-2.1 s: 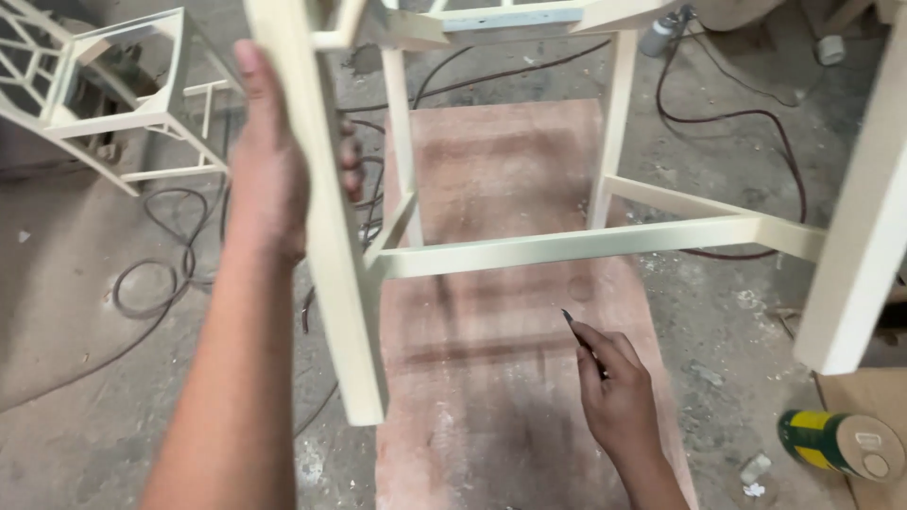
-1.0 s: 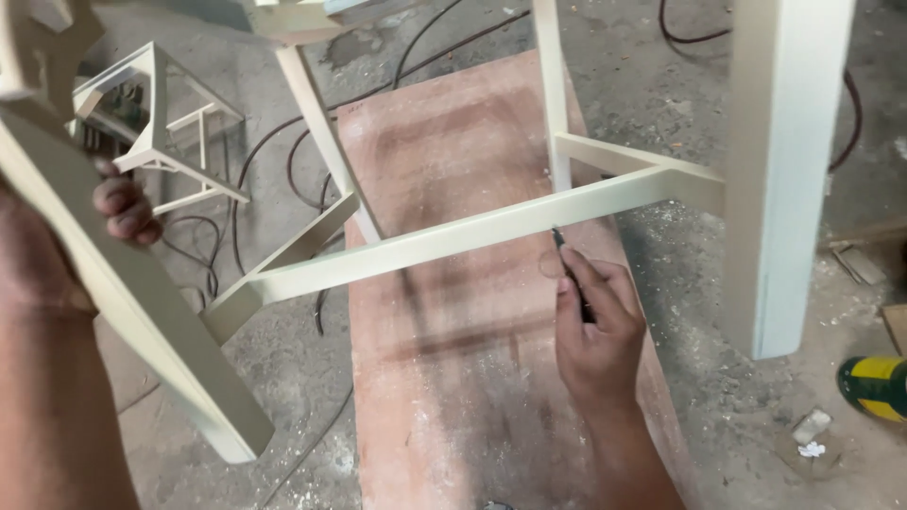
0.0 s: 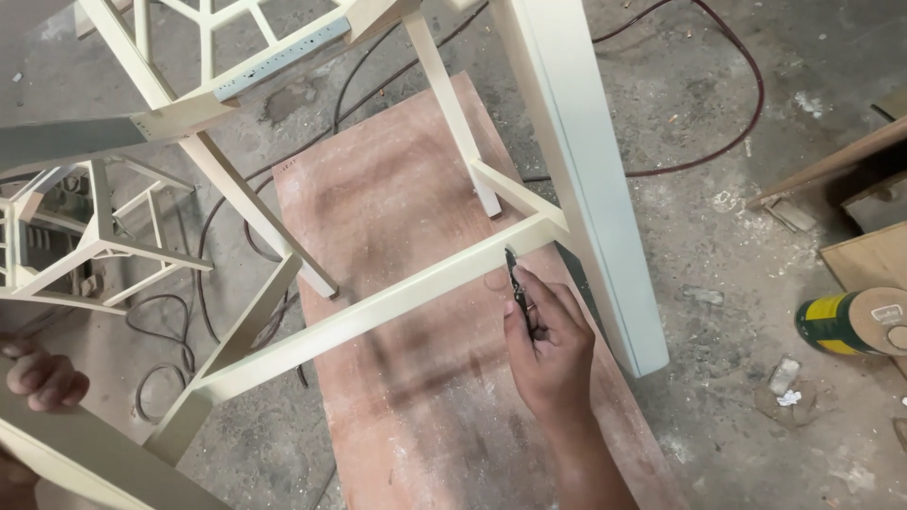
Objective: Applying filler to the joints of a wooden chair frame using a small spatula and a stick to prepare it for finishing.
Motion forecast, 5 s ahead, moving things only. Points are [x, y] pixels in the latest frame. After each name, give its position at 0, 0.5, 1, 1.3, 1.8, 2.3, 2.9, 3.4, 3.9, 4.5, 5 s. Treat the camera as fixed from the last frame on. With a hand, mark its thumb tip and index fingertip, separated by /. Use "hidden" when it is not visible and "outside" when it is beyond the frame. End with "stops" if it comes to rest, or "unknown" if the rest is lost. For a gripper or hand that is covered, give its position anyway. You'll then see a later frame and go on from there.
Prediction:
cream wooden chair frame: [326, 191] [325, 197] [322, 198] [322, 196] [322, 194] [324, 194] [324, 191] [325, 191] [323, 189] [324, 193] [326, 218]
small metal spatula: [520, 293] [550, 275] [543, 279] [547, 273] [548, 289] [548, 291] [538, 291] [539, 284] [537, 307] [532, 307] [515, 395]
left hand: [9, 397]/[5, 350] outside/[3, 387] outside/[4, 389] outside/[3, 378] outside outside outside outside outside outside outside/[30, 367]
right hand: [514, 306]/[520, 269] [539, 291]/[552, 257] [537, 285]/[550, 250] [538, 284]/[550, 250] [538, 296]/[547, 263] [539, 298]/[559, 273] [530, 291]/[551, 265] [531, 281]/[552, 256] [521, 303]/[552, 272] [522, 320]/[537, 282] [508, 401]/[510, 363]

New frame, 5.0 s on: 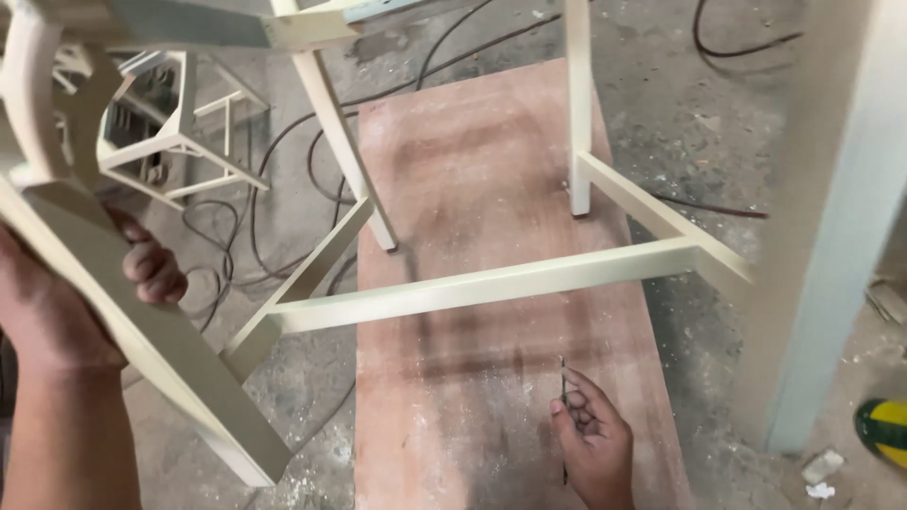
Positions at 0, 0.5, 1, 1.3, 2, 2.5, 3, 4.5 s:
cream wooden chair frame: [439, 170] [442, 175] [428, 172] [424, 171] [375, 194] [373, 188] [426, 165] [434, 159]
small metal spatula: [564, 404] [546, 338] [506, 295] [517, 293] [540, 394] [537, 405] [578, 420] [571, 336]
left hand: outside/[133, 241] outside/[123, 213] [61, 174]/[131, 183] [66, 183]/[129, 189] outside/[135, 304] outside/[173, 356] [33, 349]/[165, 340] [122, 289]/[148, 273]
right hand: [555, 408]/[567, 370] [535, 356]/[543, 321] [495, 302]/[497, 266] [501, 317]/[514, 275] [540, 410]/[584, 323] [538, 427]/[583, 314] [571, 418]/[626, 321] [559, 351]/[574, 315]

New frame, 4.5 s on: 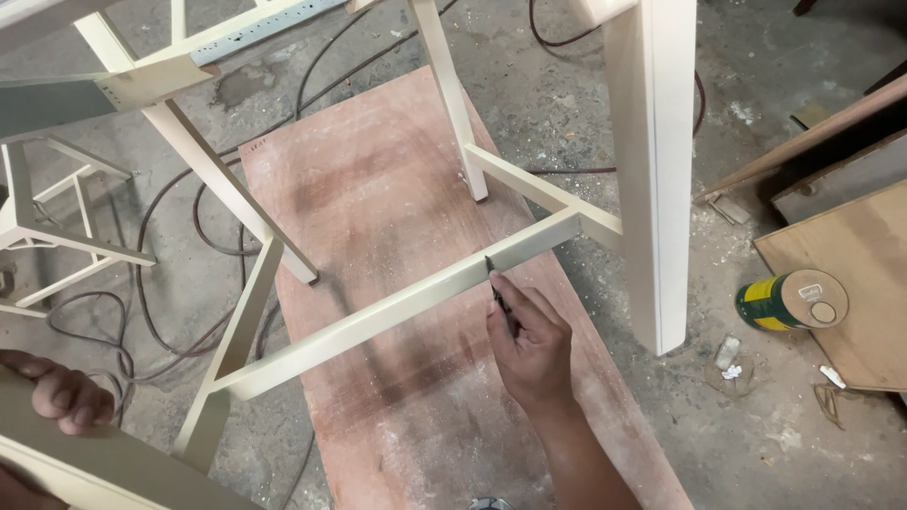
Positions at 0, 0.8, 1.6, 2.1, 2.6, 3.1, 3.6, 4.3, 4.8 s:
cream wooden chair frame: [333, 177] [332, 178] [339, 178] [335, 176] [334, 176] [334, 176] [332, 175] [316, 133] [326, 196]
small metal spatula: [502, 295] [517, 290] [529, 284] [547, 283] [555, 275] [546, 281] [535, 288] [559, 308] [569, 427]
left hand: [1, 401]/[33, 374] outside/[20, 364] outside/[31, 372] [2, 392]/[7, 363] [10, 390]/[15, 378] [1, 392]/[13, 384] [3, 386]/[16, 378] outside/[118, 452] outside/[161, 467]
right hand: [496, 311]/[499, 275] [508, 304]/[514, 271] [517, 299]/[523, 264] [533, 295]/[539, 262] [538, 289]/[545, 253] [537, 290]/[541, 254] [529, 298]/[529, 262] [549, 314]/[547, 284] [556, 441]/[549, 401]

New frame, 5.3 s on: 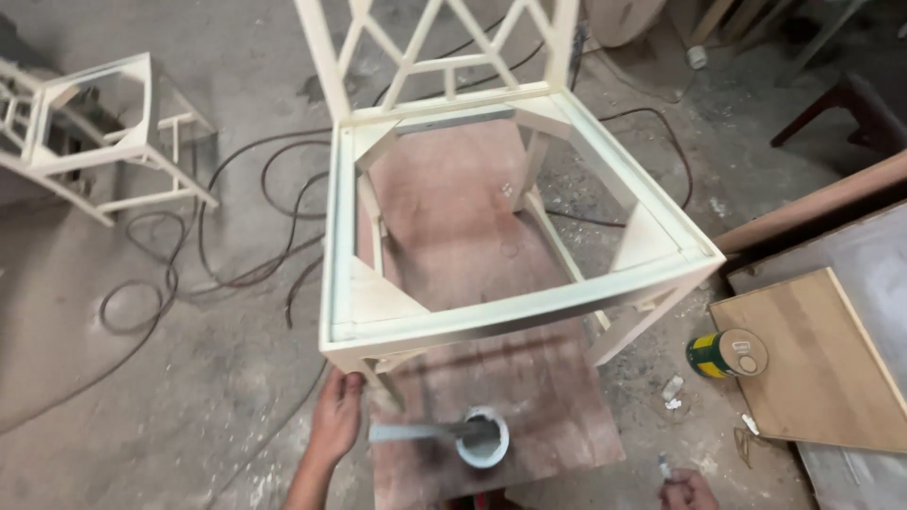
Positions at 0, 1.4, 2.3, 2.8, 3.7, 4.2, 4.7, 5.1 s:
cream wooden chair frame: [489, 205] [499, 249] [499, 249] [499, 249] [499, 249] [499, 249] [499, 249] [491, 227]
small metal spatula: [667, 475] [685, 417] [533, 465] [525, 429] [515, 435] [525, 454] [623, 451] [618, 416]
flat white stirring stick: [428, 431] [450, 472] [471, 487] outside outside outside [454, 460] [454, 460]
left hand: [353, 373]/[362, 368] [467, 463]/[471, 457] [469, 461]/[472, 452] outside outside outside/[483, 491] outside [488, 427]/[485, 359]
right hand: [670, 482]/[669, 475] [684, 427]/[682, 420] [539, 470]/[502, 440] [528, 432]/[516, 424] [511, 437]/[498, 437] [527, 447]/[513, 450] [616, 448]/[604, 451] [627, 393]/[624, 394]

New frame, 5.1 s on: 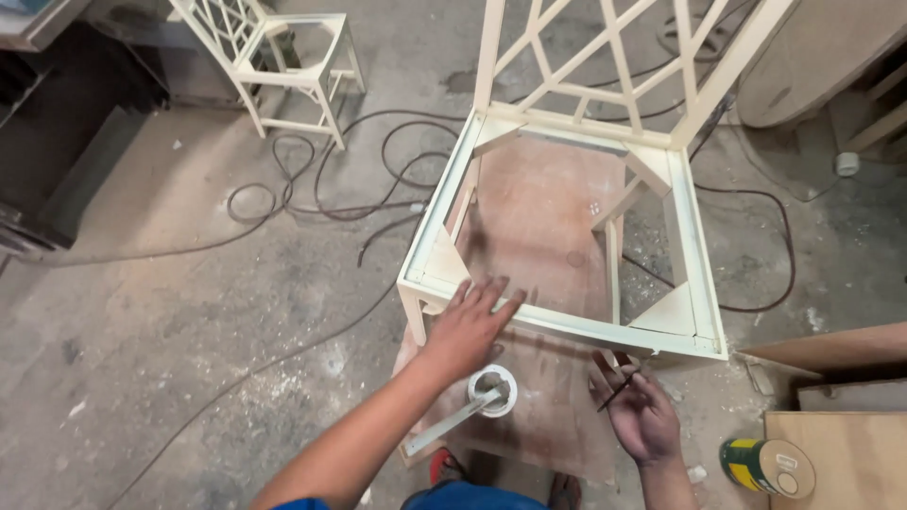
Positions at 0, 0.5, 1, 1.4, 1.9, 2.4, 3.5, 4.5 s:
cream wooden chair frame: [567, 205] [569, 178] [572, 124] [580, 111] [578, 115] [579, 114] [579, 111] [572, 109]
small metal spatula: [618, 390] [672, 352] [815, 328] [858, 228] [816, 145] [809, 136] [810, 130] [792, 98]
left hand: [502, 349]/[522, 291] [500, 251]/[531, 229] [588, 171]/[561, 84] [580, 74]/[544, 81] [584, 80]/[547, 73] [585, 77]/[544, 70] [587, 71]/[548, 65] [595, 65]/[553, 64]
right hand: [634, 375]/[630, 371] [692, 335]/[687, 326] [814, 334]/[801, 322] [849, 232]/[843, 208] [826, 160]/[799, 144] [828, 150]/[791, 136] [826, 146]/[791, 128] [818, 94]/[779, 103]

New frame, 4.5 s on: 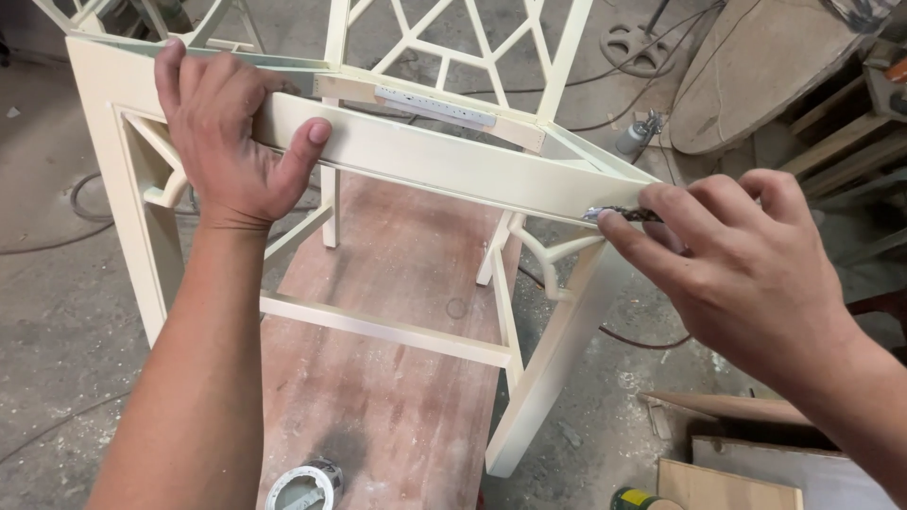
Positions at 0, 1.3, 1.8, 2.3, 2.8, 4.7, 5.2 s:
cream wooden chair frame: [397, 156] [399, 148] [401, 147] [421, 141] [427, 145] [419, 111] hidden
small metal spatula: [631, 214] [625, 202] [664, 210] [723, 224] [682, 310] [586, 327] [590, 325]
left hand: [321, 125]/[282, 107] [332, 112]/[290, 92] [336, 109]/[291, 90] [319, 117]/[264, 113] [311, 110]/[269, 97] [254, 79]/[219, 50] unknown
right hand: [666, 215]/[613, 218] [647, 213]/[600, 206] [707, 221]/[641, 213] [740, 252]/[727, 225] [693, 325]/[674, 266] [593, 357]/[579, 323] [599, 356]/[584, 320]

